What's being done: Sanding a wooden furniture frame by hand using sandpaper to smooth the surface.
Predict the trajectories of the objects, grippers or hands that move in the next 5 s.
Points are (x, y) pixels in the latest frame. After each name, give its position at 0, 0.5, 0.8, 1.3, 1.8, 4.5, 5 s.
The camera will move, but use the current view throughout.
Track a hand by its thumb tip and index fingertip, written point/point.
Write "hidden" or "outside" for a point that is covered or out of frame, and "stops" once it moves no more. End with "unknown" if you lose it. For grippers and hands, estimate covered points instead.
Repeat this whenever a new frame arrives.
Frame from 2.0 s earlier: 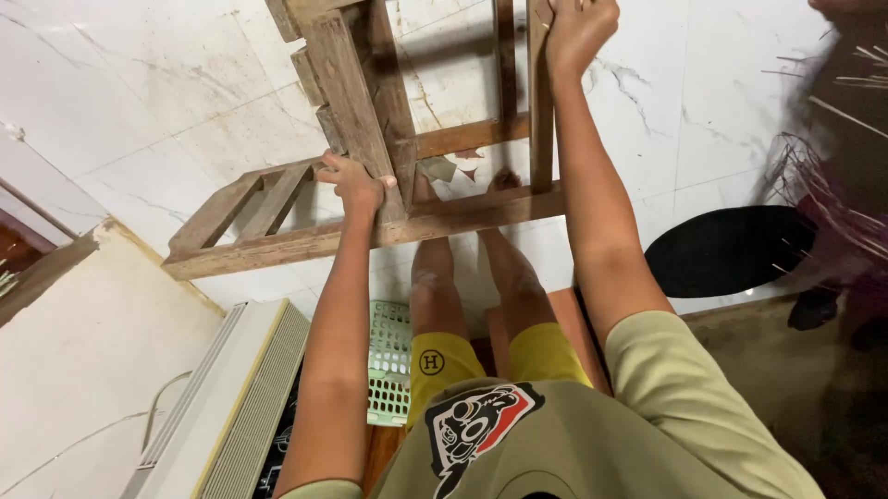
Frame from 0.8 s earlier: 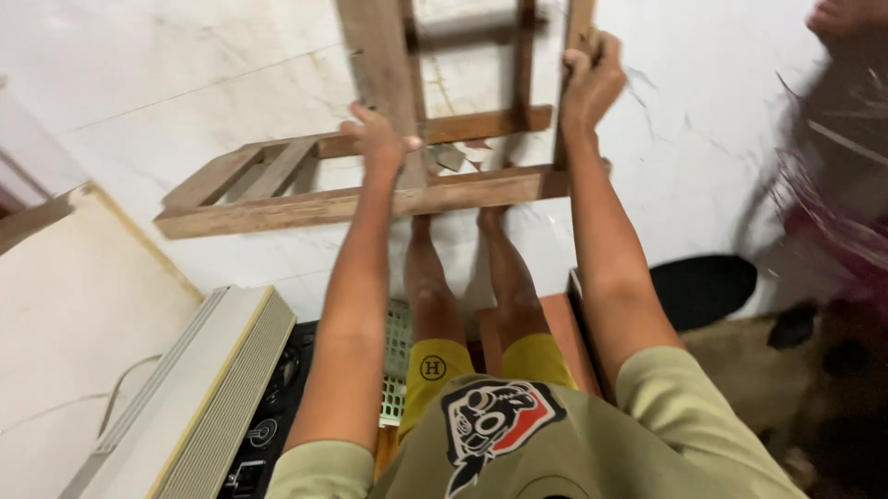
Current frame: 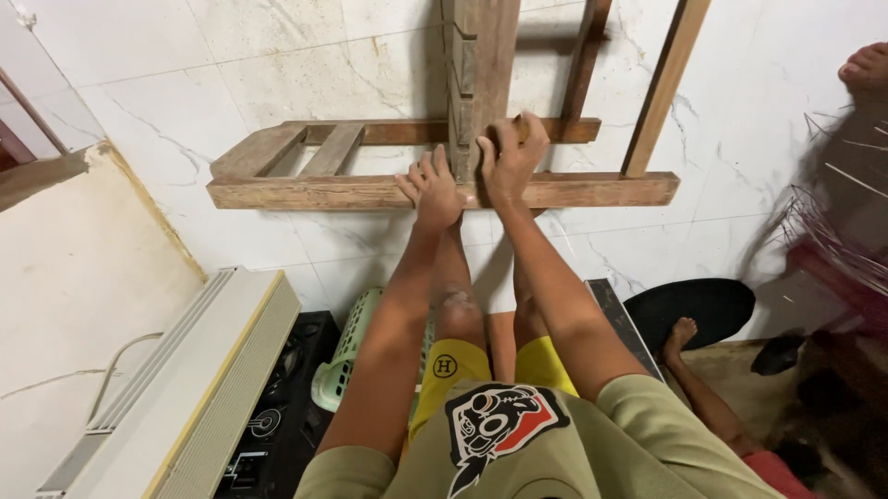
folded piece of sandpaper: (516, 129) (511, 90) (520, 51) outside hidden hidden (512, 78)
right hand: (478, 135)/(495, 124) (492, 114)/(483, 90) (521, 15)/outside (522, 18)/outside (533, 23)/outside (503, 31)/(493, 15) (486, 100)/(480, 77)

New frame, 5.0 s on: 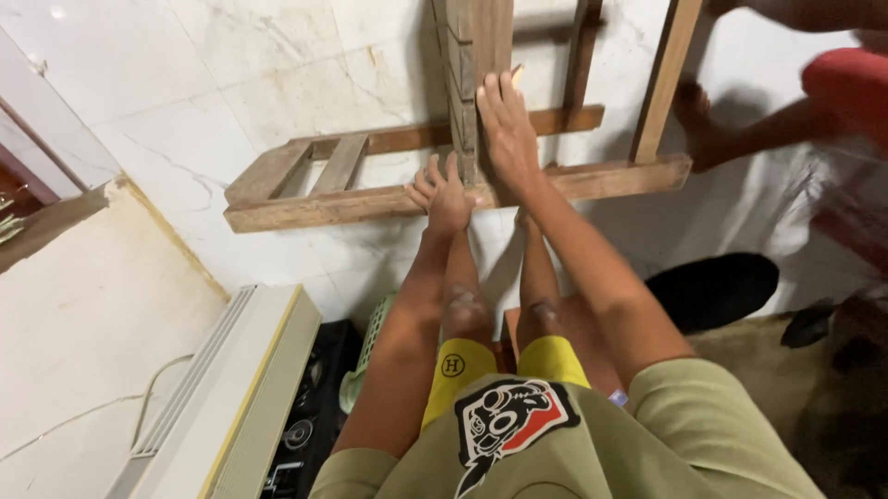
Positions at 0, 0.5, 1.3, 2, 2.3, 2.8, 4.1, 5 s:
wooden chair: (469, 125) (476, 123) (482, 148) (484, 143) (488, 150) (483, 151) (446, 177) (479, 167)
folded piece of sandpaper: (512, 78) (507, 151) (513, 184) (582, 192) (658, 177) (622, 177) (521, 192) (522, 194)
left hand: (477, 196)/(453, 155) (471, 198)/(447, 154) (429, 232)/(419, 199) (448, 232)/(427, 195) (441, 205)/(439, 178) (437, 197)/(436, 175) (370, 214)/(371, 187) (445, 206)/(451, 174)
right hand: (488, 102)/(480, 80) (484, 180)/(479, 153) (483, 212)/(488, 188) (577, 209)/(594, 185) (644, 190)/(656, 172) (612, 181)/(625, 162) (496, 207)/(499, 183) (513, 202)/(511, 187)

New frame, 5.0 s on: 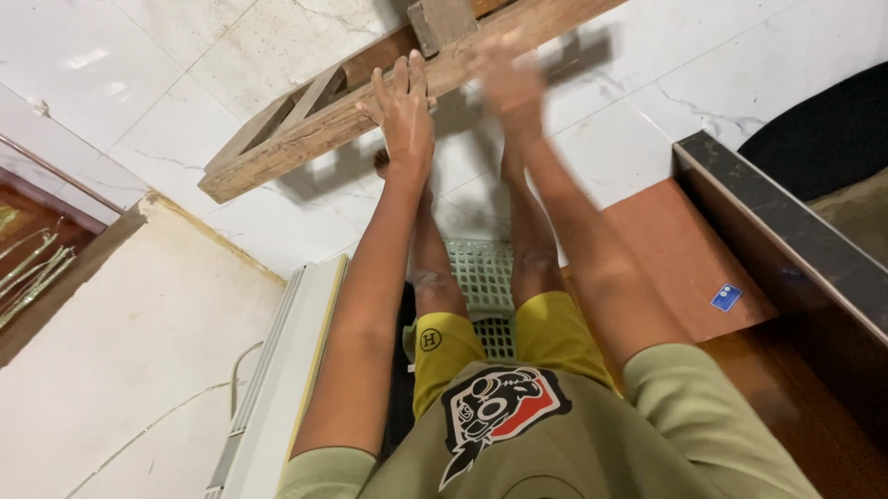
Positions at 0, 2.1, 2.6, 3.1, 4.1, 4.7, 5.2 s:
wooden chair: (447, 35) (468, 22) (471, 10) (448, 20) outside outside outside
folded piece of sandpaper: (513, 53) hidden hidden hidden outside outside outside
left hand: (424, 105)/(414, 56) (436, 52)/(426, 52) (440, 44)/(424, 43) (411, 95)/(410, 56) (415, 99)/(403, 59) (419, 102)/(405, 59) (411, 100)/(413, 56)

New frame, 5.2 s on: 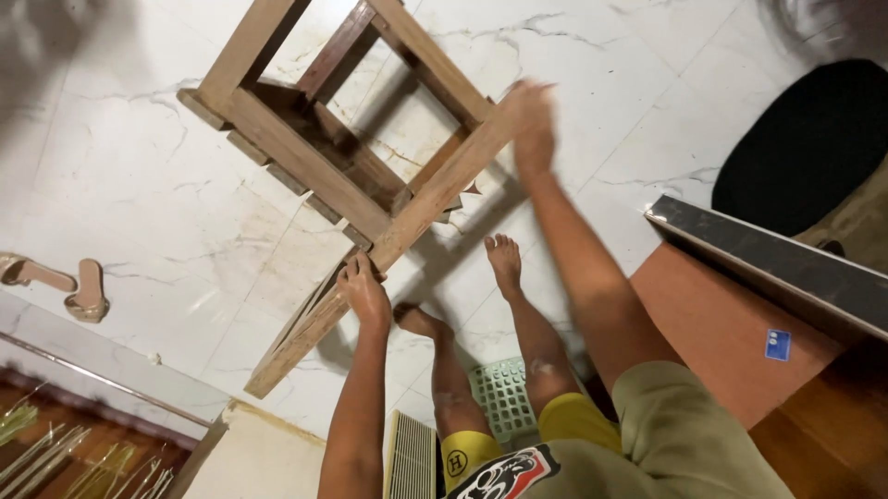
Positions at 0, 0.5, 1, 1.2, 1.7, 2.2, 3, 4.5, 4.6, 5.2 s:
wooden chair: (368, 201) (371, 212) (387, 206) (387, 209) (373, 226) (366, 234) (372, 227) (351, 258) (350, 255) (344, 256)
folded piece of sandpaper: (541, 89) (484, 163) (439, 212) (402, 249) (374, 266) (368, 277) (307, 340) (281, 362) (256, 388) (264, 385)
left hand: (369, 279)/(359, 253) (368, 284)/(340, 267) (277, 361)/(287, 376) (259, 382)/(259, 403) (257, 400)/(248, 399) (256, 398)/(249, 396) (257, 400)/(258, 393) (239, 418)/(262, 390) (238, 418)/(260, 389) (250, 417)/(263, 387)
right hand: (525, 111)/(521, 92) (464, 195)/(456, 181) (428, 240)/(418, 226) (398, 275)/(384, 265) (373, 296)/(359, 289) (362, 307)/(350, 298) (307, 365)/(291, 355) (288, 392)/(276, 387) (270, 407)/(258, 404) (287, 406)/(276, 404)

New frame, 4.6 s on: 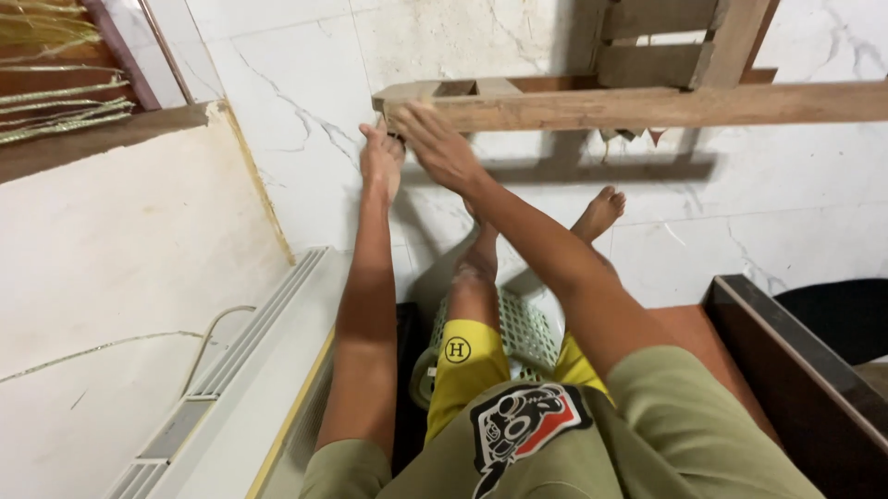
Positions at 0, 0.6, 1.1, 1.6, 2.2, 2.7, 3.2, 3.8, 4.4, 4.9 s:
wooden chair: (694, 72) (684, 65) (692, 46) (647, 87) (628, 92) (627, 95) (611, 92) (612, 102) (612, 110) (619, 118)
folded piece of sandpaper: (423, 107) (438, 112) (516, 126) (477, 123) (432, 121) (485, 126) (491, 118) (450, 108) (518, 108) (548, 119)
left hand: (357, 119)/(381, 113) (356, 131)/(377, 115) (378, 109)/(377, 107) (427, 145)/(398, 101) (423, 131)/(401, 100) (418, 141)/(403, 108) (417, 134)/(402, 107) (417, 137)/(402, 108) (417, 144)/(405, 109) (420, 142)/(409, 111)
right hand: (415, 141)/(405, 125) (437, 157)/(424, 144) (498, 164)/(486, 149) (444, 163)/(447, 132) (413, 150)/(410, 132) (457, 143)/(460, 125) (461, 137)/(467, 118) (419, 130)/(422, 112) (502, 130)/(496, 111) (523, 133)/(530, 116)

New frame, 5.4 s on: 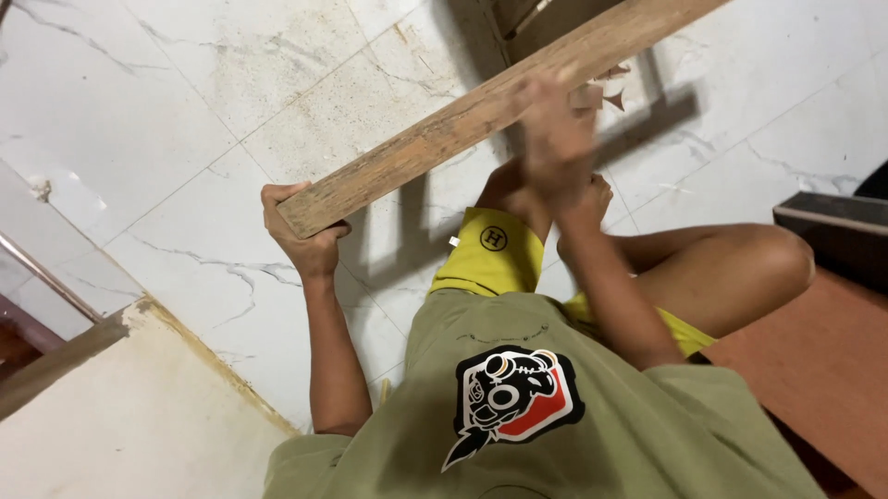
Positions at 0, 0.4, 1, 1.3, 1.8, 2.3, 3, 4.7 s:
wooden chair: (583, 53) (591, 44) (587, 54) (586, 49) (571, 62) (585, 58) (560, 72) outside
folded piece of sandpaper: (562, 76) (583, 74) (668, 27) (446, 128) (358, 172) (560, 56) (354, 161) outside
left hand: (342, 225)/(303, 195) (340, 223)/(301, 194) (345, 222)/(302, 191) (348, 219)/(304, 191) (352, 226)/(307, 194) (343, 230)/(301, 201) (332, 218)/(305, 203) outside
right hand: (535, 109)/(541, 88) (545, 106)/(544, 84) (628, 61)/(648, 44) (417, 171)/(417, 152) (361, 209)/(356, 195) (508, 90)/(505, 61) (385, 200)/(355, 196) outside

